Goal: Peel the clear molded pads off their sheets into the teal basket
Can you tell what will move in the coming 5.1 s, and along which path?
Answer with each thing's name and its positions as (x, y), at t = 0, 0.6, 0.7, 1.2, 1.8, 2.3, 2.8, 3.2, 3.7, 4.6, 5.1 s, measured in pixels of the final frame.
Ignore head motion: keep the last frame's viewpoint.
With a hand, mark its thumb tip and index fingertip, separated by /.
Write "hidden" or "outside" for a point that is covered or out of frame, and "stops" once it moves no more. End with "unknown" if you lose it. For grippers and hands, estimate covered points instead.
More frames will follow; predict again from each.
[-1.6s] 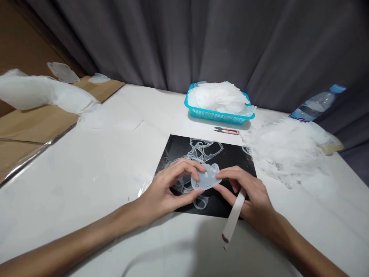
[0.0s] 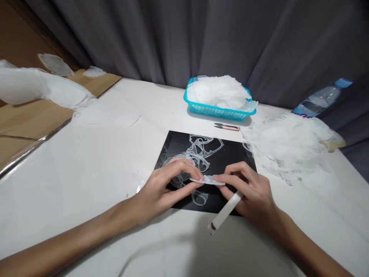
clear molded pad: (208, 181) (206, 181) (206, 181) (205, 181) (202, 186) (205, 185) stops
white craft knife: (225, 212) (225, 214) (225, 214) (222, 209) (219, 212) (222, 216) (224, 209) (221, 215) (226, 221) (224, 208) (224, 208)
left hand: (196, 185)/(199, 183) (195, 185)/(199, 184) (195, 185)/(198, 184) (196, 185)/(199, 187) (198, 191)/(202, 187) (195, 185)/(201, 185) (194, 183)/(200, 184) (199, 189)/(204, 183) (199, 190)/(201, 184) (198, 190)/(199, 188) (198, 191)/(202, 191)

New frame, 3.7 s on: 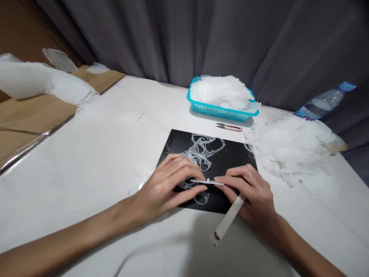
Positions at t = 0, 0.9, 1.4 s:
white craft knife: (228, 219) (225, 206) (226, 207)
left hand: (201, 188)/(203, 182) (201, 188)/(202, 186) (201, 189)/(205, 190)

